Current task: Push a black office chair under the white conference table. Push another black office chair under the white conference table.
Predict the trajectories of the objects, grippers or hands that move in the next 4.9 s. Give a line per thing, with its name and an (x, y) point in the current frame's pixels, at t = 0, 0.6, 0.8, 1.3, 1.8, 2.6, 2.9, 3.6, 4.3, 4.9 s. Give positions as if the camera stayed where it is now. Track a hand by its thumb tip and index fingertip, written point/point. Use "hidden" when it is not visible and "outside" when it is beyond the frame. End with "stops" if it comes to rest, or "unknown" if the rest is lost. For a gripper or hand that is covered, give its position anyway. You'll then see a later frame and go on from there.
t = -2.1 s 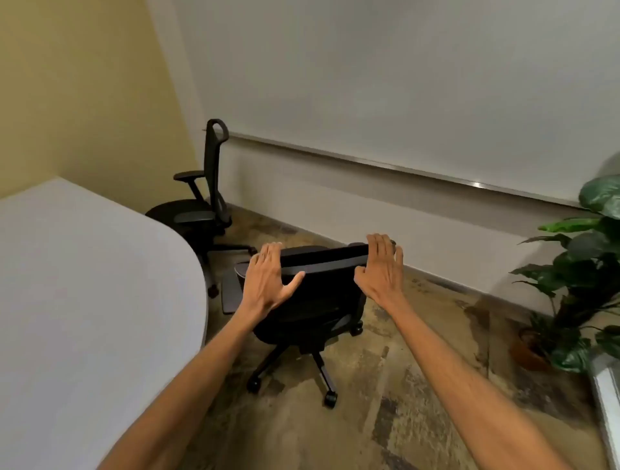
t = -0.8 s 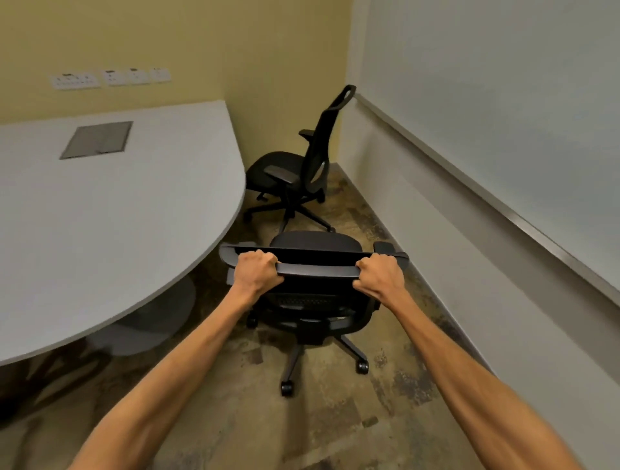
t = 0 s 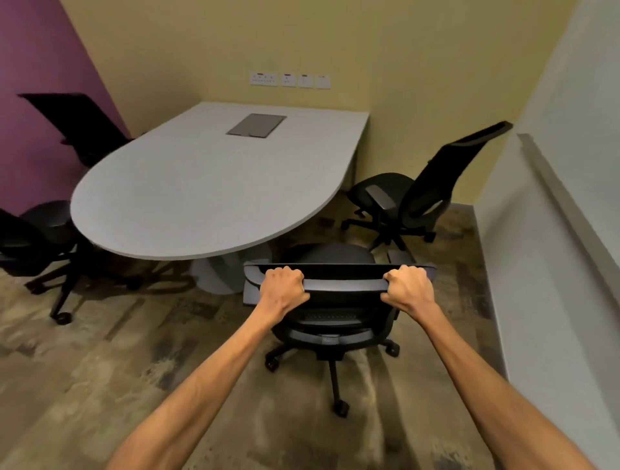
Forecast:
black office chair: (334, 312) (323, 279) (321, 270) (314, 250) (313, 245) (311, 236) (305, 230) (292, 230) (308, 209) (308, 209)
left hand: (298, 290)/(292, 290) (307, 254)/(302, 258) (308, 244)/(303, 250) (312, 233)/(311, 228) (309, 220)/(307, 216) (306, 200)/(306, 207) (298, 201)/(298, 197) (283, 204)/(282, 198) (340, 141)/(312, 130) (448, 111)/(425, 99)
right hand: (388, 293)/(393, 291) (374, 238)/(376, 234) (369, 224)/(372, 222) (357, 198)/(355, 198) (341, 184)/(354, 188) (341, 181)/(348, 184) (332, 174)/(335, 173) (316, 174)/(319, 177) (368, 126)/(368, 115) (486, 106)/(496, 94)

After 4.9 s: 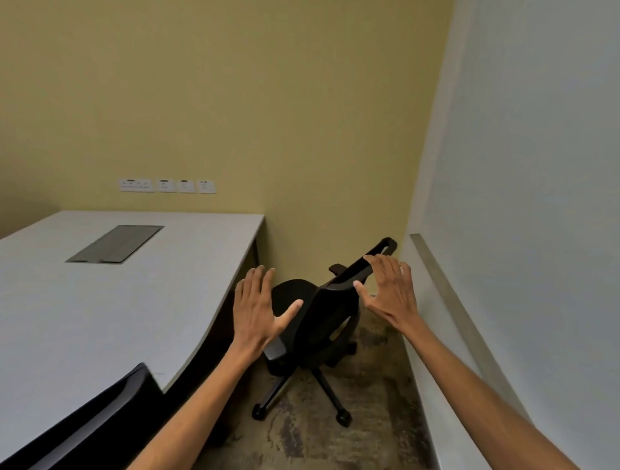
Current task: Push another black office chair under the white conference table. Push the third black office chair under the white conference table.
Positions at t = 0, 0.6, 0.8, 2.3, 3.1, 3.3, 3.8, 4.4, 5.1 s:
black office chair: (320, 320) (320, 320) (320, 320) (307, 303) (279, 285) (276, 281) (269, 267) (258, 262) (258, 256)
left hand: (299, 300)/(271, 273) (367, 273)/(339, 256) (371, 264)/(344, 249) (312, 279)/(306, 282) (281, 259)/(277, 263) (278, 253)/(275, 257) (277, 238)/(273, 241) (266, 232)/(262, 235) (264, 219)/(245, 219)
right hand: (357, 281)/(368, 261) (394, 270)/(398, 248) (386, 265)/(386, 245) (331, 268)/(331, 265) (295, 245)/(295, 244) (290, 240)/(290, 239) (282, 225)/(280, 226) (269, 221)/(271, 220) (260, 207)/(248, 201)

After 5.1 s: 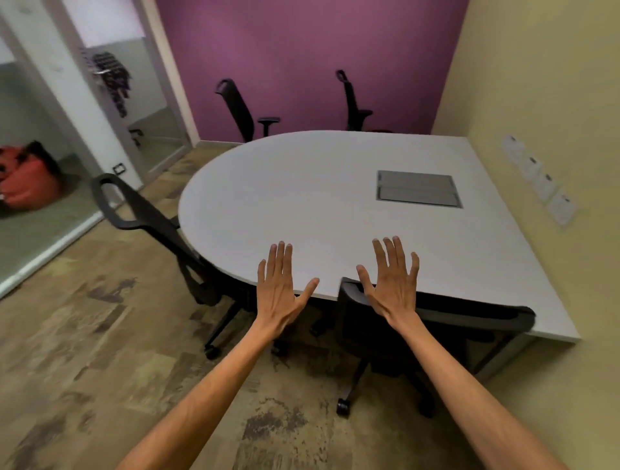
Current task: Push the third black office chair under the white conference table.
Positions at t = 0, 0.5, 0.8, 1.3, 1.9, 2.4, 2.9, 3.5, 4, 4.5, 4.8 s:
left hand: (315, 278)/(286, 244) (127, 280)/(84, 257) outside outside outside outside outside (49, 85)/(38, 80) (99, 72)/(97, 67) (155, 64)/(159, 58) (181, 72)/(188, 65)
right hand: (362, 265)/(379, 242) (194, 249)/(207, 224) (56, 234)/(71, 209) outside outside outside (17, 97)/(29, 88) (75, 82)/(87, 75) (120, 68)/(132, 63) (170, 65)/(180, 62) (187, 73)/(195, 75)

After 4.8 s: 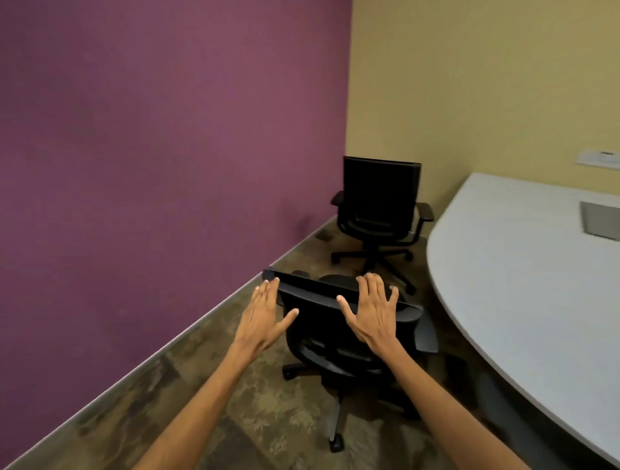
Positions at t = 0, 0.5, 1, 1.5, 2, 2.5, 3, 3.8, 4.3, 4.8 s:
black office chair: (341, 329) (339, 333) (339, 330) (340, 325) (353, 310) (379, 300) (395, 300) (411, 306) (431, 312) (437, 316)
left hand: (296, 309)/(274, 278) (309, 304)/(294, 300) (290, 287)/(285, 282) (292, 263)/(290, 262) (310, 235)/(306, 235) (349, 217)/(349, 217) (367, 211)/(365, 210) (386, 205)/(385, 209) (407, 205)/(406, 210) (413, 209)/(408, 213)
right hand: (342, 297)/(361, 284) (331, 310)/(363, 321) (349, 312)/(351, 314) (320, 295)/(323, 296) (319, 264)/(323, 269) (341, 238)/(342, 241) (360, 233)/(359, 235) (377, 229)/(371, 229) (401, 231)/(400, 234) (413, 235)/(411, 238)

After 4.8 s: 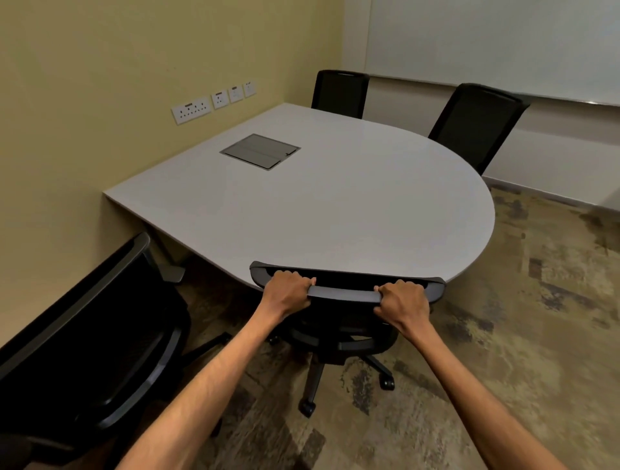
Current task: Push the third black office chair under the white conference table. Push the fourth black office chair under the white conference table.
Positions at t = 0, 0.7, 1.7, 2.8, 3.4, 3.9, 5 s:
black office chair: (339, 318) (327, 306) stops
black office chair: (92, 354) (92, 354) (92, 354) (102, 358) (95, 357) (96, 324) (136, 248)
left hand: (312, 282)/(301, 292) (240, 333)/(187, 306) (3, 370)/outside outside outside outside (22, 205)/(27, 202)
right hand: (380, 299)/(386, 304) (289, 320)/(307, 285) (53, 329)/(56, 287) (58, 327)/(72, 318) (2, 351)/(23, 344) (3, 301)/(17, 298) (53, 217)/(42, 217)

